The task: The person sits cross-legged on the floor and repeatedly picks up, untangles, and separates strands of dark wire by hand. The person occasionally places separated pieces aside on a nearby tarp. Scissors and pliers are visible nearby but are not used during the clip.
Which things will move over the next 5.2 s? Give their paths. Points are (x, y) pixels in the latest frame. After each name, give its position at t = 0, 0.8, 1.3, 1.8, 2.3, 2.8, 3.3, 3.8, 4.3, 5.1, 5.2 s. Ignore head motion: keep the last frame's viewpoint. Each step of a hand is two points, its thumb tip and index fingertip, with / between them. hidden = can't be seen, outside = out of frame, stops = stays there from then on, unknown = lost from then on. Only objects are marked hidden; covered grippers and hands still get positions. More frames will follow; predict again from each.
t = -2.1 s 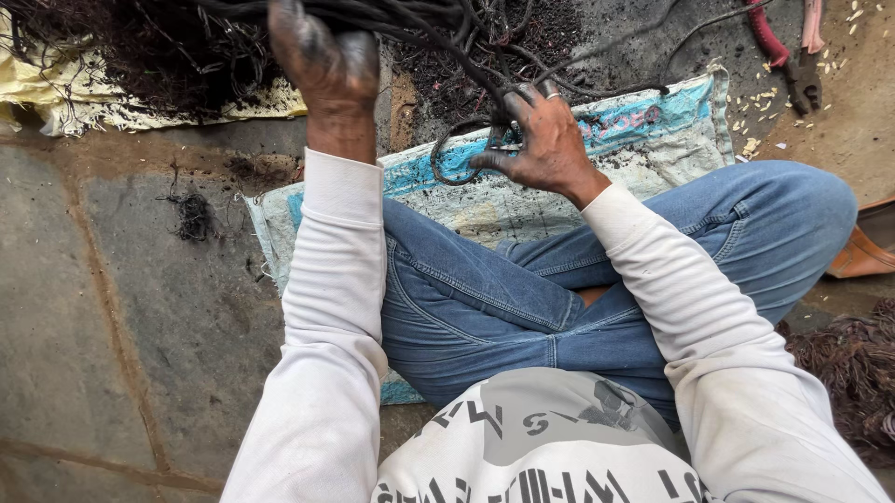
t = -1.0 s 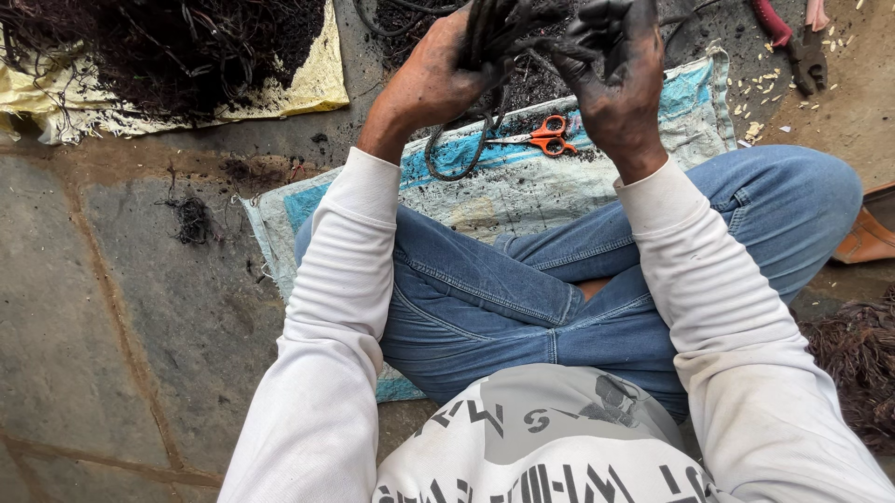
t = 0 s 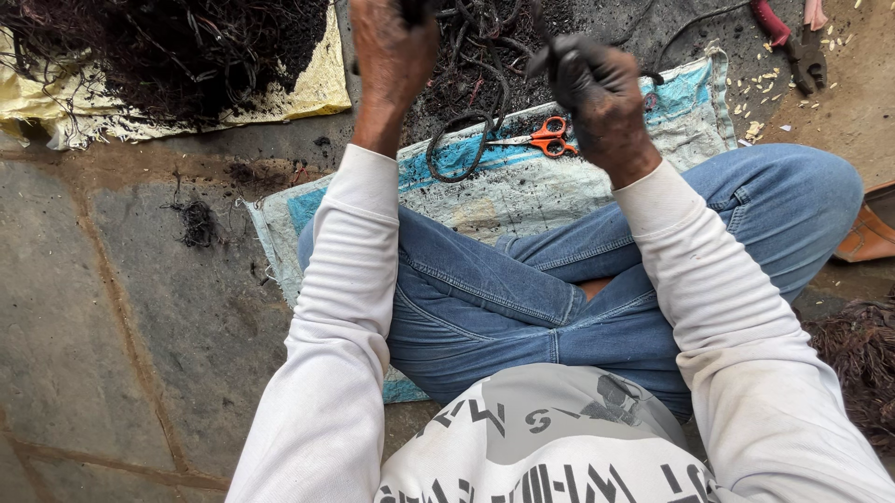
bundle of dark wire: (427, 14) (477, 48) (390, 24) (459, 29) (525, 35) (502, 25) (424, 33) (398, 36) outside outside (402, 9)
left hand: outside (487, 15)/(484, 4) outside unknown
right hand: (573, 63)/(540, 78) (498, 96)/(497, 54) (536, 93)/(537, 52) (549, 71)/(541, 67) (553, 63)/(578, 41) (581, 58)/outside (543, 72)/(573, 14) (511, 103)/(529, 25) (548, 77)/(542, 71) outside outside

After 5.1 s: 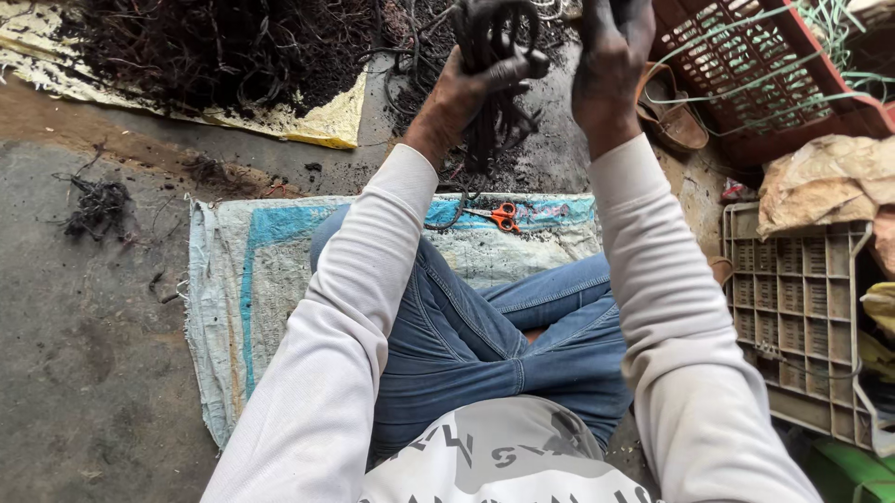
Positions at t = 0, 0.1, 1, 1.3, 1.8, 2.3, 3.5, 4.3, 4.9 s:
bundle of dark wire: (492, 56) (486, 75) (421, 55) (397, 41) (390, 52) (525, 84) (493, 106) (492, 109) (488, 102)
left hand: (521, 70)/(515, 50) (499, 45)/(499, 36) outside/(379, 1) outside outside (542, 148)/(541, 85) (520, 141)/(496, 86) (519, 147)/(493, 95) (511, 135)/(492, 111)
right hand: (583, 7)/outside (582, 47)/(568, 21) (567, 109)/(547, 102) (600, 85)/(592, 87) (575, 108)/(571, 127) (564, 94)/(551, 85) (570, 156)/(566, 154) (596, 153)/(581, 157) (591, 156)/(581, 157)

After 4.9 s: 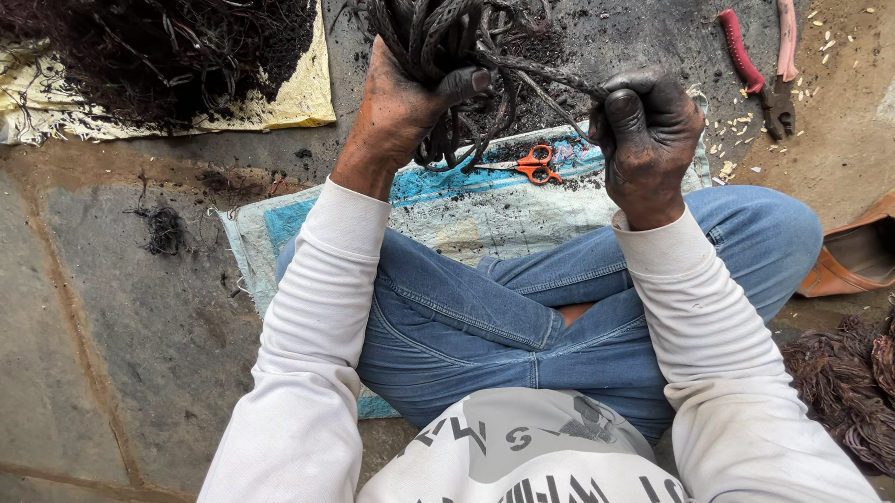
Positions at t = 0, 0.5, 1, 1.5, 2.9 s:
bundle of dark wire: (441, 45) (446, 43) (445, 50) (437, 48) (352, 80)
left hand: (486, 86)/(466, 42) (485, 76)/(466, 40) (483, 80)/(467, 41) (482, 69)/(449, 23) (300, 12)/(302, 18)
right hand: (618, 96)/(608, 93) (599, 94)/(590, 104) (601, 86)/(588, 101) (592, 89)/(593, 87) (688, 36)/(696, 25)

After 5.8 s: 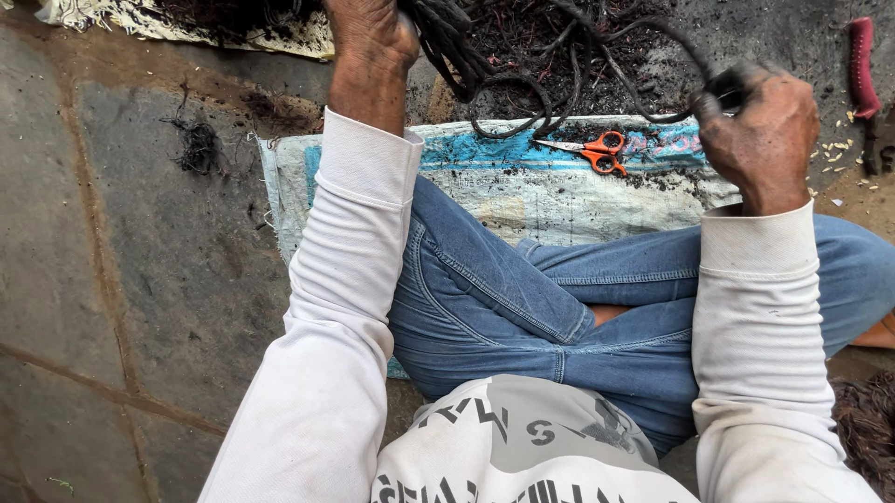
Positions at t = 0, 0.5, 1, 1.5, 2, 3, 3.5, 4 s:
bundle of dark wire: (445, 35) (477, 40) (570, 57) (612, 57) (608, 62) (607, 72) (594, 80) (586, 90)
right hand: (709, 100)/(719, 94) (795, 67)/(793, 60) (750, 68)/(785, 48) (746, 67)/(769, 48) (754, 67)/(762, 46) (750, 63)/(748, 66) (629, 70)/(658, 59) (620, 77)/(643, 58)

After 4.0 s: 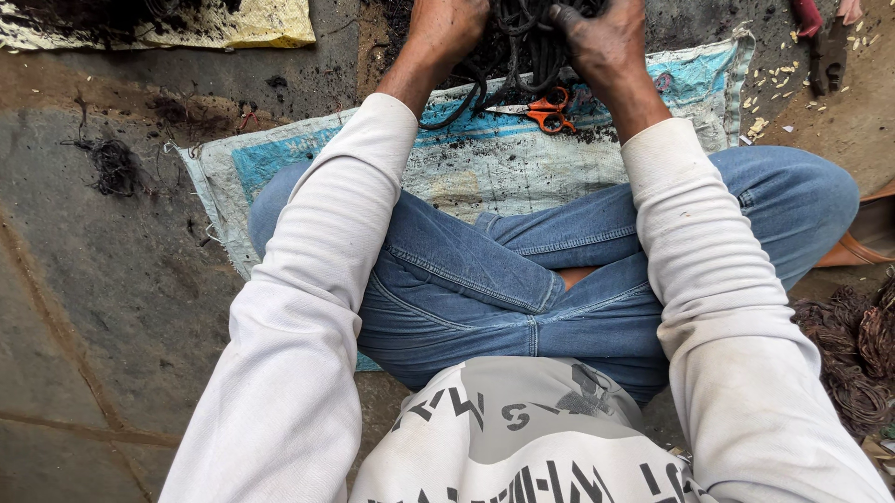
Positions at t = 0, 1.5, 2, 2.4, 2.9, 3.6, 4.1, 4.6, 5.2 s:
bundle of dark wire: (524, 31) (546, 49) (540, 53) (537, 52) (535, 52) (535, 52) (531, 52) (529, 56) (512, 36)
left hand: (474, 0)/(483, 11) (519, 18)/(510, 11) (511, 20)/(504, 19) (510, 18)/(503, 17) (504, 19)/(502, 20) (510, 19)/(509, 19) (497, 25)/(509, 36) (518, 28)/(529, 35) outside/(495, 1)
right hand: (559, 12)/outside (595, 19)/(582, 2) (588, 21)/(578, 12) (587, 23)/(573, 9) (583, 28)/(567, 2) (580, 29)/(569, 7) (571, 41)/(559, 18) (555, 39)/(554, 15) (507, 60)/(536, 3)

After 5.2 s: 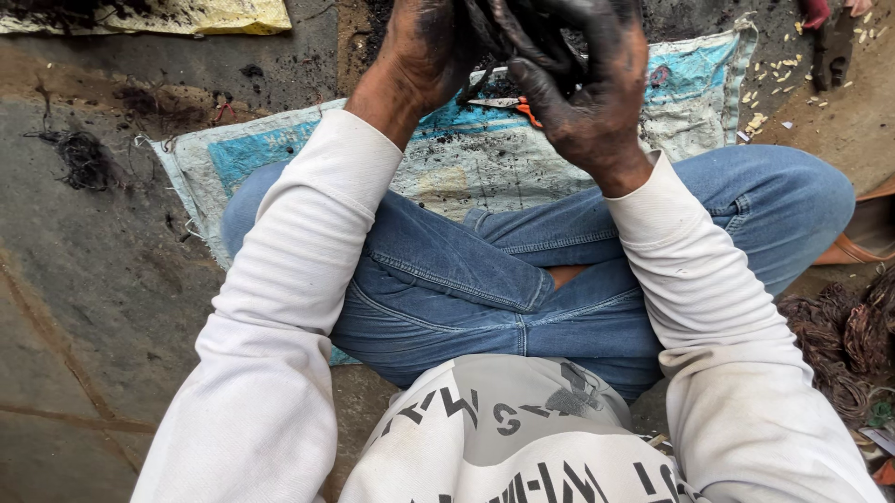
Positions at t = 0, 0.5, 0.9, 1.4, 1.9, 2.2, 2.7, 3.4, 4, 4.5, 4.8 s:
bundle of dark wire: (515, 31) (524, 34) (519, 37) (523, 39) (523, 38) (523, 40) (491, 28) outside outside outside outside
left hand: outside outside (509, 0)/outside (511, 3)/outside (511, 4)/outside (510, 6)/(511, 1) outside (558, 33)/outside outside outside outside
right hand: (510, 59)/outside outside (592, 14)/(572, 5) (566, 12)/outside (576, 10)/outside (583, 8)/(579, 0) (556, 34)/(564, 5) outside outside outside outside

